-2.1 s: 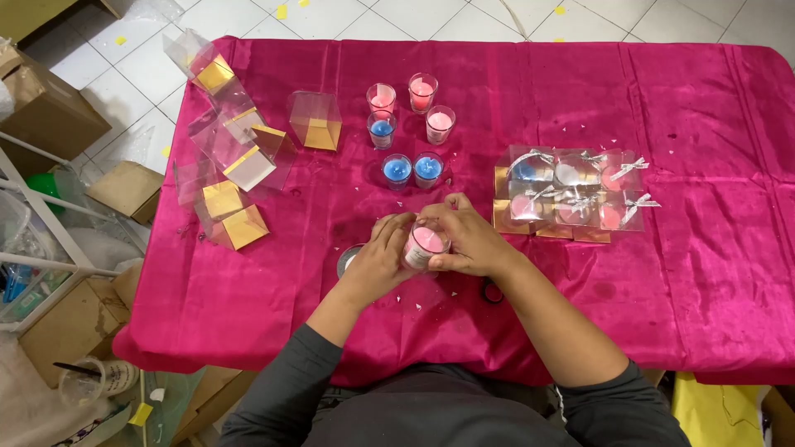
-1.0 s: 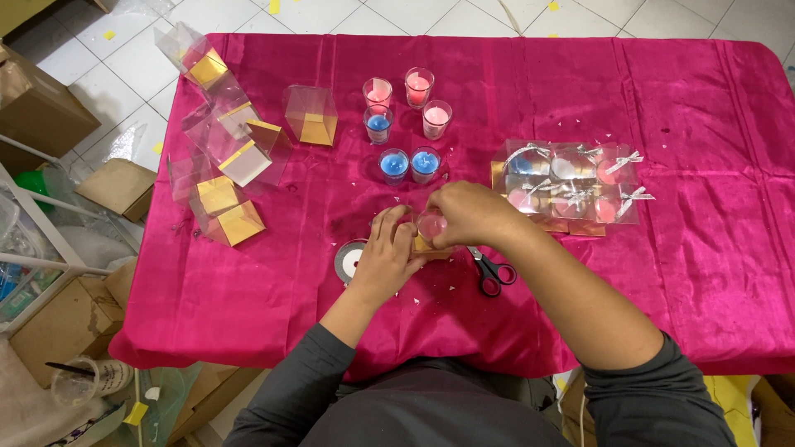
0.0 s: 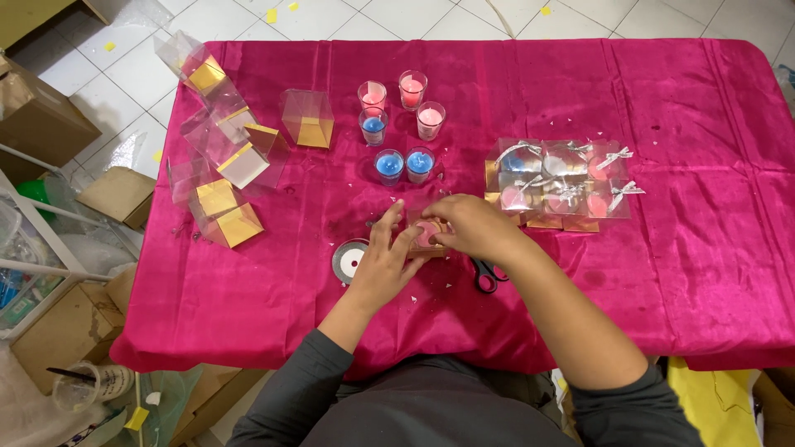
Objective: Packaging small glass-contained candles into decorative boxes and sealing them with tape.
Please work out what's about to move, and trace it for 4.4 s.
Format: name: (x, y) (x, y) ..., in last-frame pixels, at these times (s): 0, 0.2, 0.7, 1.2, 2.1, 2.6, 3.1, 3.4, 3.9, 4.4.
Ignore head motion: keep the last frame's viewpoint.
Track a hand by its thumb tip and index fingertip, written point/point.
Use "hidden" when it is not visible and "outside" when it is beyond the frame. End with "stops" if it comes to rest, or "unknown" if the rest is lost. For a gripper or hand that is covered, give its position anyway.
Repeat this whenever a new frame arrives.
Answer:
silver ribbon spool: (352, 261) (352, 261) (352, 261) (352, 261) (364, 267) (394, 270) (404, 267) (398, 264) (377, 248) (393, 255)
left hand: (425, 255)/(420, 231) (425, 256)/(424, 230) (425, 255)/(420, 234) (405, 248)/(396, 225) (370, 288)/(368, 243) (404, 297)/(381, 238) (397, 270)/(387, 254) (391, 261)/(384, 247) (366, 246)/(364, 236) (381, 256)/(375, 242)
right hand: (436, 241)/(428, 220) (436, 244)/(430, 212) (448, 246)/(452, 223) (428, 254)/(447, 227) (396, 271)/(387, 249) (409, 268)/(406, 259) (431, 265)/(426, 259) (448, 256)/(443, 259) (463, 257)/(462, 264) (428, 276)/(420, 251)

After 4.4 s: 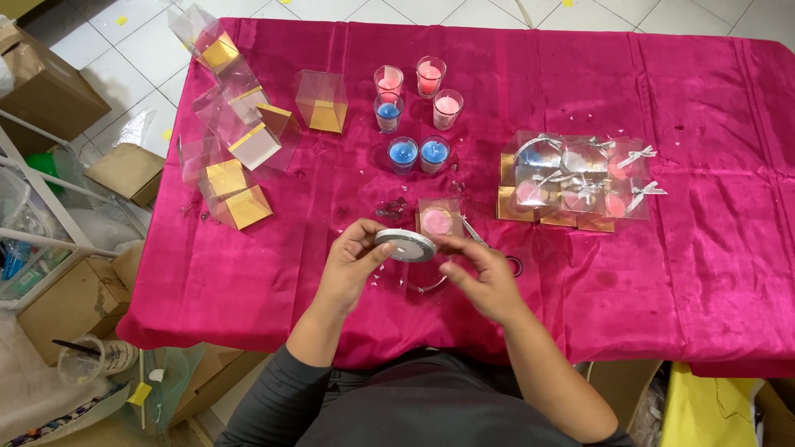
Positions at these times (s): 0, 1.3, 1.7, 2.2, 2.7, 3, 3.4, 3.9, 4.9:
silver ribbon spool: (405, 245) (393, 226) (350, 194) (341, 202) (367, 216) (388, 228) (388, 227) (402, 234) (377, 206)
left hand: (393, 245)/(387, 231) (412, 228)/(376, 208) (374, 193)/(331, 180) (355, 197)/(318, 189) (384, 219)/(348, 204) (403, 233)/(367, 211) (395, 223)/(378, 200) (406, 226)/(401, 213) (387, 205)/(359, 170)
right hand: (440, 267)/(433, 243) (419, 258)/(426, 255) (446, 268)/(445, 261) (486, 283)/(484, 278) (489, 273)/(483, 261) (436, 271)/(433, 254) (423, 266)/(422, 265) (416, 262)/(415, 264) (498, 274)/(500, 254)

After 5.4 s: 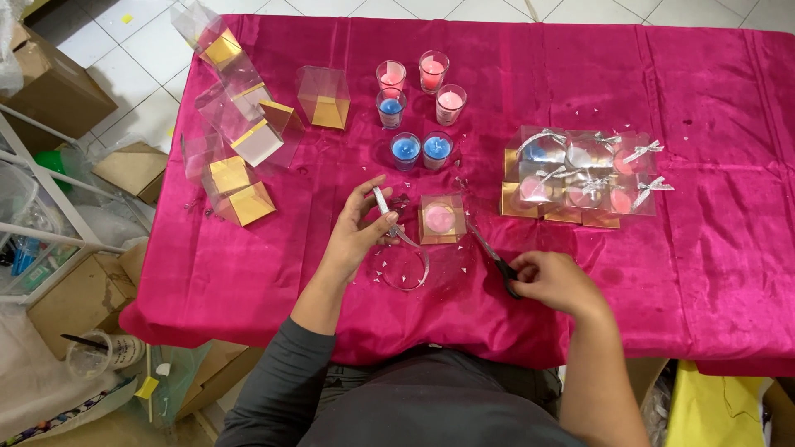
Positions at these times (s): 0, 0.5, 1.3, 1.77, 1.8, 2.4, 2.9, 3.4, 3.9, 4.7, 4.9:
silver ribbon spool: (385, 210) (400, 222) (400, 217) (400, 215) (400, 215) (396, 209) (402, 220) (405, 221) stops
black-handled scissors: (499, 262) (463, 265) (440, 227) (440, 224) (440, 225) (438, 248) (464, 268) (461, 272) (454, 272) stops
left hand: (395, 214)/(379, 175) (417, 252)/(404, 192) (416, 236)/(397, 189) (413, 229)/(390, 190) (413, 230)/(390, 190) (404, 221)/(395, 202) (414, 252)/(397, 204) (420, 264)/(405, 208) stops
right hand: (514, 289)/(515, 270) (429, 282)/(445, 241) (413, 251)/(423, 227) (411, 248)/(423, 225) (411, 248)/(423, 225) (427, 277)/(430, 249) (462, 301)/(457, 279) (469, 306)/(463, 287) (458, 308)/(454, 288) stops

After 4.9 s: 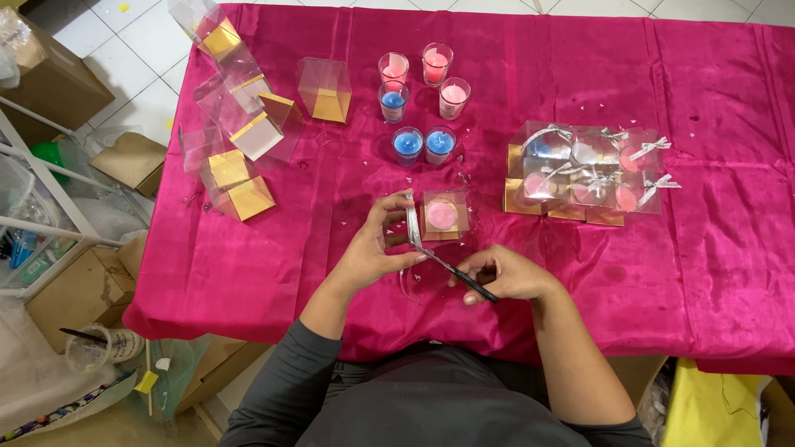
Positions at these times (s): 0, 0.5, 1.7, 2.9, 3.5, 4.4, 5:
silver ribbon spool: (412, 220) (411, 220) (376, 216) stops
black-handled scissors: (458, 273) (459, 273) (533, 230) stops
cut piece of silver ribbon: hidden (417, 281) (417, 281) (477, 236) (481, 226) (464, 238) (457, 230)
left hand: (425, 260)/(407, 207) (424, 260)/(407, 207) (384, 245)/(392, 197) (455, 266)/(466, 268) (416, 238)/(414, 220) (447, 223)/(447, 214) (453, 225)/(450, 216)
right hand: (458, 305)/(452, 285) (458, 304)/(452, 285) (465, 283)/(456, 274) (508, 191)/(518, 191) (483, 204)/(478, 204) (459, 235)/(455, 242) (454, 236)/(450, 244)

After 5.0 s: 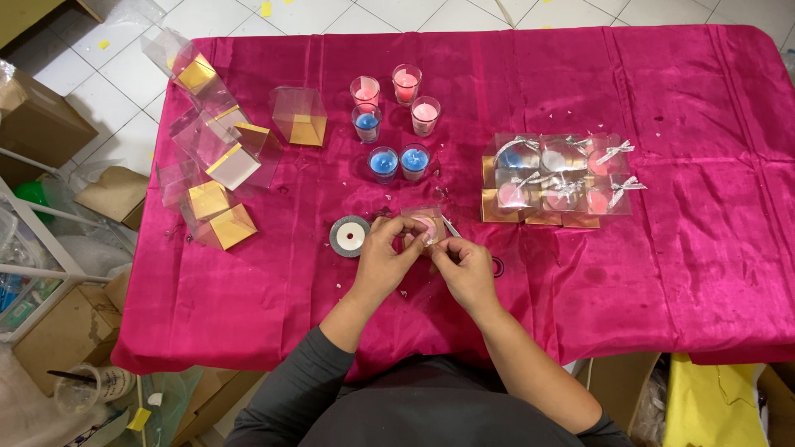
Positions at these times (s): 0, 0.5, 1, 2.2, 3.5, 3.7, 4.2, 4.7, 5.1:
cut piece of silver ribbon: (430, 246) (434, 262) (434, 262) (431, 253) (425, 236) (425, 228) (423, 222) stops
left hand: (428, 239)/(425, 231) (427, 238)/(424, 228) (427, 239)/(424, 229) (426, 240)/(426, 232) (414, 215)/(417, 202) (418, 207)/(422, 198) stops
right hand: (432, 250)/(428, 258) (434, 248)/(428, 248) (429, 243)/(435, 235) (430, 246)/(440, 240) (444, 201)/(442, 206) (435, 209)/(436, 212) (429, 216)/(427, 217) stops

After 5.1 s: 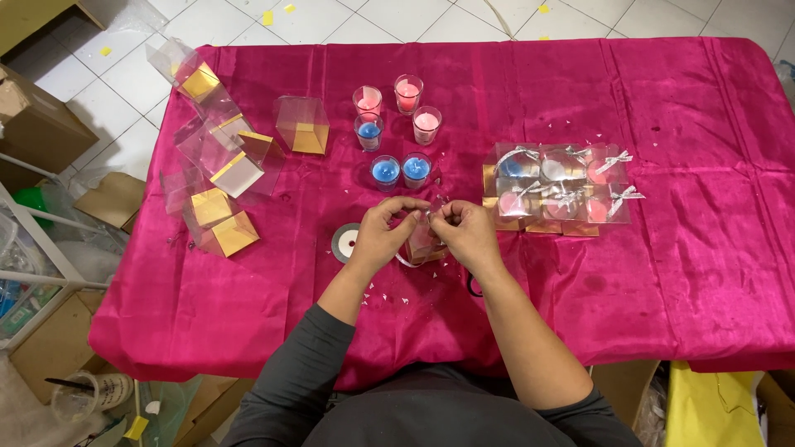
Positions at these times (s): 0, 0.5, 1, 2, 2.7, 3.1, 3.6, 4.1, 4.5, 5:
cut piece of silver ribbon: (425, 227) (425, 227) (427, 219) (434, 245) (438, 249) (437, 261) (426, 258) (426, 251) (430, 239) (435, 220)
left hand: (420, 215)/(429, 204) (414, 209)/(423, 198) (422, 197)/(424, 189) (436, 257)/(413, 253) (430, 272)/(439, 252) (427, 251)/(440, 247) (426, 240)/(433, 241) (428, 237)/(431, 233) (434, 235)/(439, 227) (432, 225)/(436, 215)
right hand: (430, 220)/(431, 224) (434, 218)/(434, 216) (429, 218)/(433, 214) (444, 193)/(440, 195) (447, 196)/(445, 201) (443, 190)/(441, 194) (449, 183)/(447, 189) (434, 202)/(435, 200) (436, 208)/(444, 198) (438, 212)/(449, 199)

